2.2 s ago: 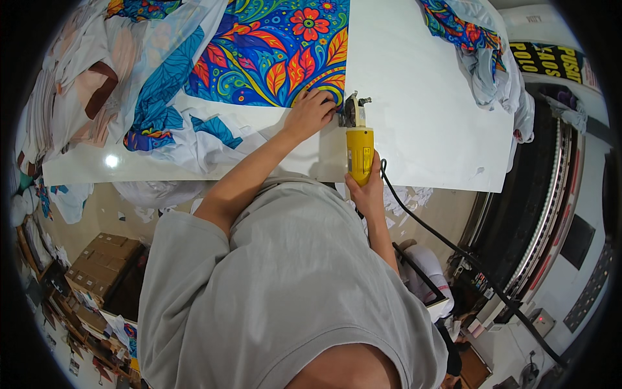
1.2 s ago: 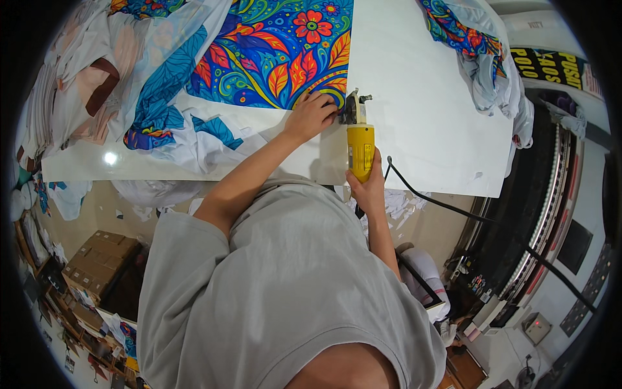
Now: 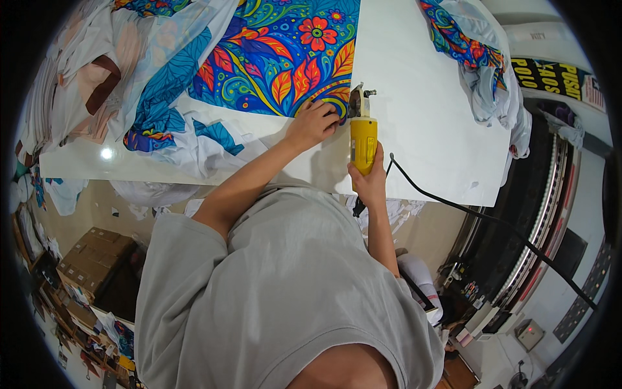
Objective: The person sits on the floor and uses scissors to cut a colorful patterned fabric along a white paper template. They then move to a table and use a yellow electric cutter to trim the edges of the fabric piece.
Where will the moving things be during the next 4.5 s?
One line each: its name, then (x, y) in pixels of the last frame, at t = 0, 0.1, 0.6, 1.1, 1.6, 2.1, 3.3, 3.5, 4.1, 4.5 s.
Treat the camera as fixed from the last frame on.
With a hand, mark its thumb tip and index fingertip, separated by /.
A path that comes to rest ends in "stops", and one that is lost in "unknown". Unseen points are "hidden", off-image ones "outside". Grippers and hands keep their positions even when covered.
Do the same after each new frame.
yellow electric cutter: (363, 134) (363, 132) (365, 122) (367, 110) (369, 95) (373, 83) (376, 56) (377, 52) (378, 79) (375, 81)
left hand: (333, 128)/(335, 122) (334, 128)/(336, 122) (334, 129)/(335, 123) (334, 131)/(336, 124) (334, 132)/(337, 125) (333, 132)/(336, 126) (336, 131)/(337, 126) (336, 131)/(337, 126) (346, 86)/(345, 75) (343, 83)/(344, 76)
right hand: (352, 165)/(376, 139) (352, 163)/(376, 138) (354, 153)/(376, 127) (355, 140)/(378, 116) (360, 125)/(380, 100) (363, 110)/(380, 90) (366, 81)/(380, 65) (367, 76)/(381, 60) (369, 107)/(382, 86) (365, 110)/(382, 86)

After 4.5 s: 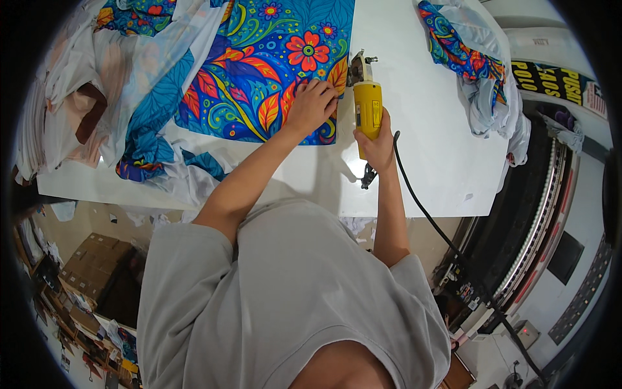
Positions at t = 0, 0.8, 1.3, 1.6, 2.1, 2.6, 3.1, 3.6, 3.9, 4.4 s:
yellow electric cutter: (367, 100) (367, 87) (369, 78) (370, 70) (371, 61) (373, 49) (374, 37) (375, 26) (382, 10) (411, 60)
blue floral fabric shirt panel: (278, 53) (277, 51) (277, 51) (277, 51) (277, 50) (277, 49) (277, 49) (276, 50) (276, 45) (274, 34)
left hand: (335, 101)/(335, 94) (336, 104)/(336, 96) (331, 107)/(337, 97) (334, 107)/(337, 96) (335, 107)/(337, 97) (336, 106)/(337, 98) (337, 107)/(337, 98) (338, 107)/(337, 98) (335, 104)/(335, 97) (359, 66)/(356, 44)
right hand: (357, 131)/(375, 105) (357, 116)/(375, 91) (360, 108)/(374, 84) (360, 99)/(379, 76) (362, 90)/(380, 68) (363, 76)/(378, 58) (365, 63)/(378, 47) (365, 48)/(380, 36) (373, 26)/(384, 19) (400, 80)/(413, 65)

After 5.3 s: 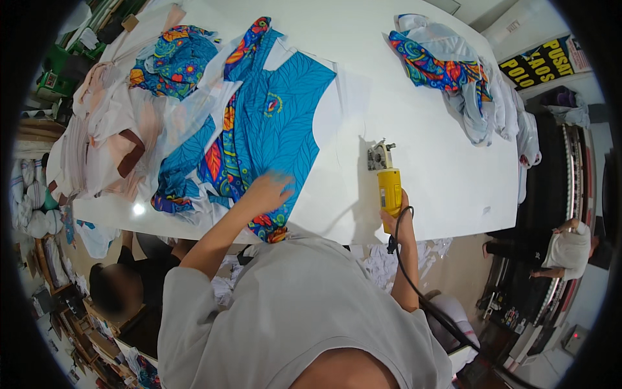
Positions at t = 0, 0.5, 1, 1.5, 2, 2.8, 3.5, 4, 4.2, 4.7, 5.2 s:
yellow electric cutter: (389, 183) (384, 210) (364, 201) (357, 186) (356, 179) (355, 177) (350, 171) (345, 166) (343, 162) (345, 150) (349, 136)
blue floral fabric shirt panel: (264, 148) (265, 128) (272, 147) stops
left hand: (291, 195)/(290, 184) (375, 117)/(377, 100) (316, 179)/(314, 172) (314, 176)/(314, 172) (316, 176)/(314, 174) (316, 177)/(314, 173) (317, 176)/(315, 173) (318, 177)/(317, 173) (318, 177)/(317, 172) (316, 172)/(316, 167) (314, 169)/(312, 164)
right hand: (383, 212)/(394, 188) (375, 237)/(392, 214) (366, 233)/(375, 201) (360, 217)/(367, 187) (360, 210)/(367, 180) (359, 207)/(365, 176) (350, 202)/(357, 173) (338, 196)/(352, 170) (334, 191)/(351, 167) (332, 176)/(351, 157) (332, 158)/(357, 144)

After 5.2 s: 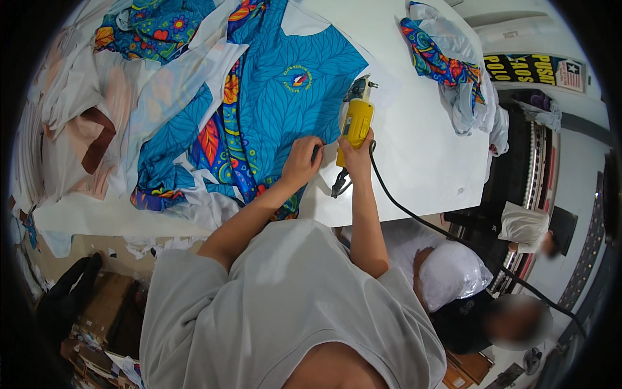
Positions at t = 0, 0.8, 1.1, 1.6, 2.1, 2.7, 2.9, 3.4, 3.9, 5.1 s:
yellow electric cutter: (358, 118) (355, 127) (354, 125) (357, 119) (363, 109) (369, 99) (373, 95) (377, 89) (399, 76) (389, 106)
left hand: (321, 150)/(320, 145) (318, 148)/(316, 144) (319, 149)/(316, 144) (318, 149)/(317, 144) (319, 149)/(317, 144) (319, 150)/(317, 145) (319, 150)/(317, 145) (319, 150)/(318, 145) (321, 152)/(319, 145) (264, 140)/(250, 118)
right hand: (340, 139)/(362, 126) (338, 148)/(358, 134) (336, 149)/(357, 133) (338, 141)/(360, 127) (345, 130)/(366, 118) (351, 116)/(370, 108) (354, 111)/(373, 105) (359, 104)/(377, 98) (384, 86)/(396, 83) (376, 122)/(391, 112)

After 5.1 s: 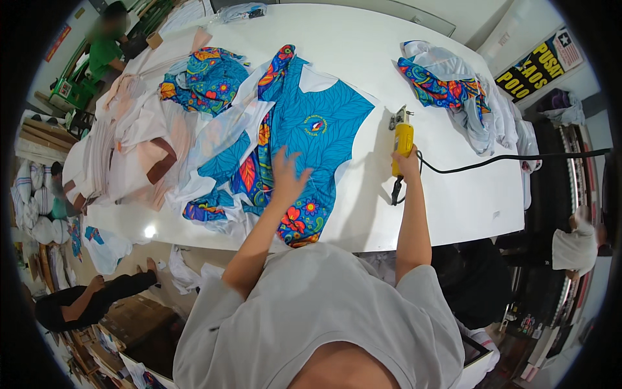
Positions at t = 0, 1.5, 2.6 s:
yellow electric cutter: (403, 138) (396, 127) hidden
blue floral fabric shirt panel: (301, 156) (304, 130) (304, 130)
left hand: (294, 174)/(282, 156) (292, 229)/(293, 224) (202, 246)/(203, 246)
right hand: (393, 154)/(407, 144) (394, 133)/(400, 133) (257, 188)/(260, 181)

